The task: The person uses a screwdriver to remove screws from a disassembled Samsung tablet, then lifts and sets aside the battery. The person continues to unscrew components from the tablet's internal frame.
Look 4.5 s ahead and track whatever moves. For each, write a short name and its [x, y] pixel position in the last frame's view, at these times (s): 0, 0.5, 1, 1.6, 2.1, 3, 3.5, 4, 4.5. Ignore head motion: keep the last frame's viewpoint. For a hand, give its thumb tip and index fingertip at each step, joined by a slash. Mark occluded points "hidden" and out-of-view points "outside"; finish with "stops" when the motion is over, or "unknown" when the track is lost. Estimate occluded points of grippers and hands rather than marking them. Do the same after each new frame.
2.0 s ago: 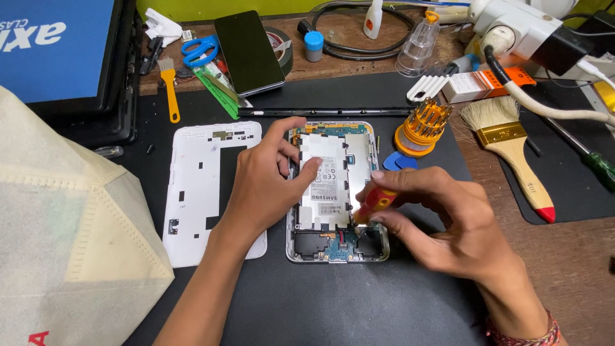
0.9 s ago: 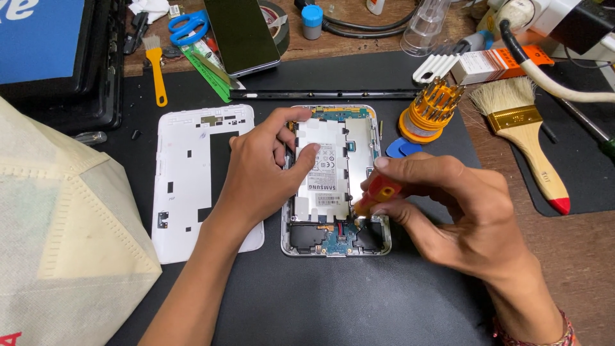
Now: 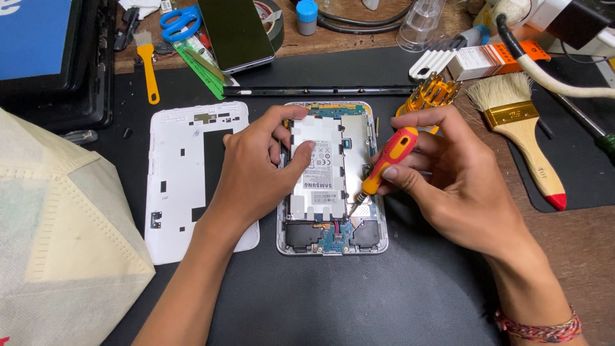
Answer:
red and yellow screwdriver: [386, 163] [385, 167] [372, 203] [373, 201] [399, 179] [380, 177] [386, 180] [395, 182] [389, 210]
thin metal screwdriver bit: [352, 210] [348, 214] hidden hidden [332, 182] [351, 147] [298, 121] [372, 158] [379, 174]
left hand: [311, 147]/[309, 117] [311, 147]/[307, 119] [311, 147]/[307, 119] [309, 147]/[307, 119] [309, 147]/[306, 115] [354, 152]/[355, 141] [295, 117]/[304, 124] [374, 174]/[374, 156] [381, 186]/[374, 182]
right hand: [388, 169]/[397, 129] [382, 176]/[393, 131] [386, 205]/[371, 185] [369, 208]/[362, 182] [393, 183]/[414, 174] [382, 191]/[381, 168] [384, 188]/[381, 155] [392, 179]/[394, 141] [387, 183]/[389, 170]

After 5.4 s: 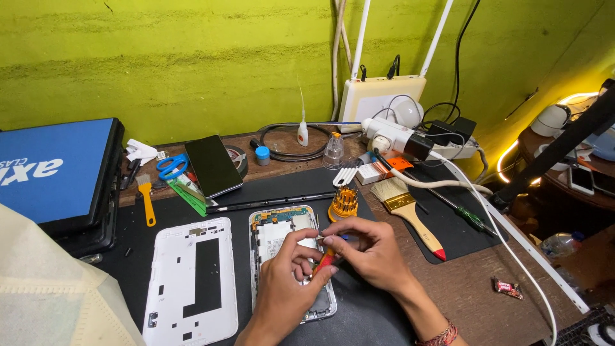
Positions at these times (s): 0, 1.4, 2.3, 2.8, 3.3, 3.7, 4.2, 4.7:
red and yellow screwdriver: [326, 260] [290, 235] [306, 250] [312, 256] [309, 258] [309, 252] [312, 251] [333, 258]
brass-coloured screwdriver bit: hidden hidden [336, 224] [337, 228] [328, 233] [323, 229] [323, 223] [308, 232]
left hand: [334, 270]/[319, 235] [299, 242]/[285, 225] [312, 255]/[306, 237] [318, 262]/[316, 241] [315, 262]/[313, 241] [314, 260]/[312, 238] [305, 246]/[301, 241] [267, 243]/[258, 223]
right hand: [326, 242]/[324, 234] [328, 236]/[317, 222] [345, 219]/[335, 214] [344, 223]/[335, 219] [337, 234]/[329, 230] [327, 236]/[322, 218] [323, 242]/[318, 231] [332, 251]/[319, 243]

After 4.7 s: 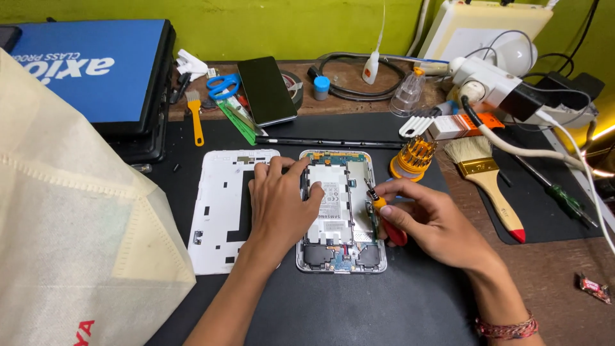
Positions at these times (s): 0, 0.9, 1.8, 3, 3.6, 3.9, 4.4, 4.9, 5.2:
red and yellow screwdriver: [387, 217] [400, 233] [389, 205] [375, 217] [375, 214] [366, 217] [367, 223] stops
brass-coloured screwdriver bit: [367, 185] [360, 242] [356, 237] hidden hidden hidden hidden hidden hidden
left hand: [315, 187]/[307, 164] [350, 220]/[355, 220] [354, 240]/[356, 238] [362, 238]/[354, 227] [374, 235]/[345, 234] [371, 239]/[372, 222] [363, 238]/[362, 229] [379, 243]/[356, 224] [376, 241]/[354, 225]
right hand: [388, 210]/[374, 198] [394, 246]/[374, 239] [373, 225]/[383, 176] [370, 233]/[383, 194] [370, 223]/[383, 195] [378, 222]/[376, 196] [380, 224]/[369, 206] [373, 232]/[379, 206] [367, 235]/[378, 205]

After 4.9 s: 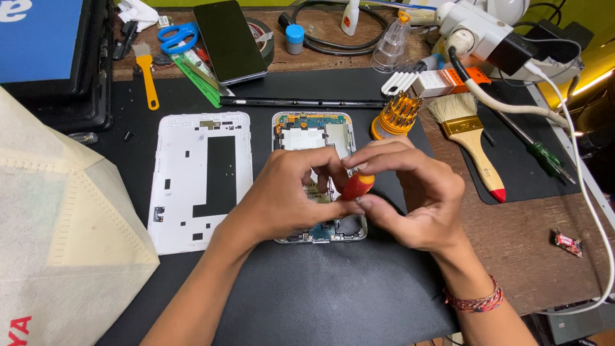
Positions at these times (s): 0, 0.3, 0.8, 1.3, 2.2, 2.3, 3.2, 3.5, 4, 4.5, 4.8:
red and yellow screwdriver: [356, 187] [356, 187] [352, 184] [349, 187] [350, 193] [350, 194] [348, 193] [339, 194] [353, 191] [351, 190] [357, 189]
left hand: [364, 209]/[339, 191] [361, 207]/[337, 192] [348, 203]/[337, 191] [354, 214]/[328, 196] [360, 214]/[326, 199] [360, 219]/[328, 193] [363, 219]/[322, 196] [355, 211]/[324, 196] [346, 208]/[336, 201] [348, 211]/[343, 192] [355, 210]/[325, 197]
right hand: [358, 198]/[363, 169] [350, 201]/[363, 169] [358, 189]/[356, 164] [347, 202]/[360, 172] [344, 209]/[355, 173] [349, 205]/[348, 174] [362, 202]/[359, 175] [342, 203]/[352, 178] [357, 197]/[351, 172] [353, 195]/[344, 168] [340, 201]/[360, 173]

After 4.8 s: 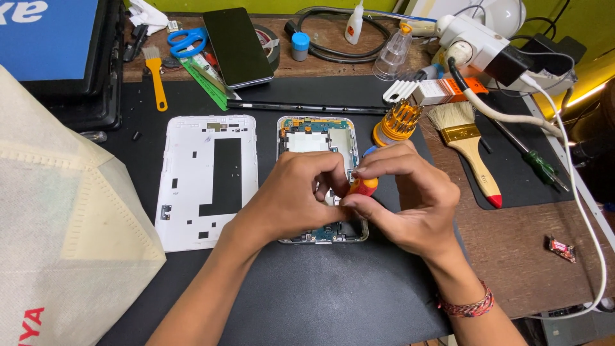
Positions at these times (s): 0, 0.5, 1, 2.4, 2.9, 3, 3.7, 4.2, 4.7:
red and yellow screwdriver: [360, 189] [359, 192] [360, 193] [355, 185] [356, 192] [360, 187] [353, 200] [355, 199] [361, 190]
left hand: [357, 211]/[329, 197] [357, 214]/[332, 198] [364, 218]/[331, 203] [349, 208]/[353, 196] [362, 214]/[343, 199] [362, 216]/[334, 199] [356, 217]/[346, 207] [354, 217]/[345, 206] [353, 211]/[353, 199]
right hand: [344, 201]/[364, 173] [347, 205]/[360, 174] [351, 206]/[366, 177] [361, 193]/[366, 171] [356, 202]/[355, 172] [346, 203]/[364, 163] [354, 208]/[353, 183] [357, 205]/[357, 184] [359, 200]/[371, 170]

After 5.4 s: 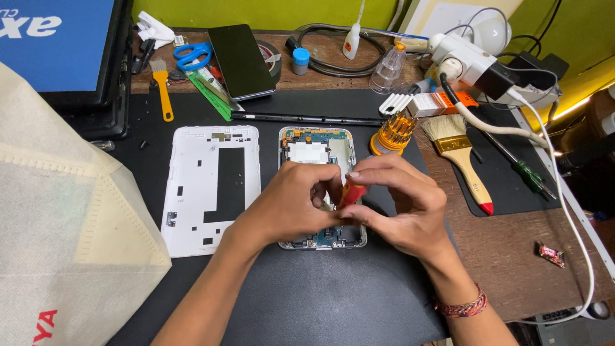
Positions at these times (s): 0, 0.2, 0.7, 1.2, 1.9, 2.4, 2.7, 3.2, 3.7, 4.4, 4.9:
red and yellow screwdriver: [351, 194] [354, 195] [358, 195] [358, 197] [357, 197] [361, 196] [362, 193] [360, 195] stops
left hand: [358, 221]/[332, 207] [355, 220]/[351, 201] [354, 220]/[349, 202] [355, 221]/[356, 205] [352, 219]/[343, 207] [332, 234]/[307, 149] [331, 234]/[309, 142] [324, 183]/[288, 149] [318, 175]/[291, 157] [326, 174]/[291, 155] [324, 172]/[300, 157]
right hand: [342, 213]/[353, 178] [354, 203]/[353, 178] [354, 206]/[361, 177] [358, 206]/[369, 176] [355, 206]/[367, 179] [353, 205]/[369, 174] [355, 205]/[371, 170] [353, 205]/[369, 171] [352, 206]/[367, 169] [354, 215]/[368, 178] [353, 214]/[364, 178]

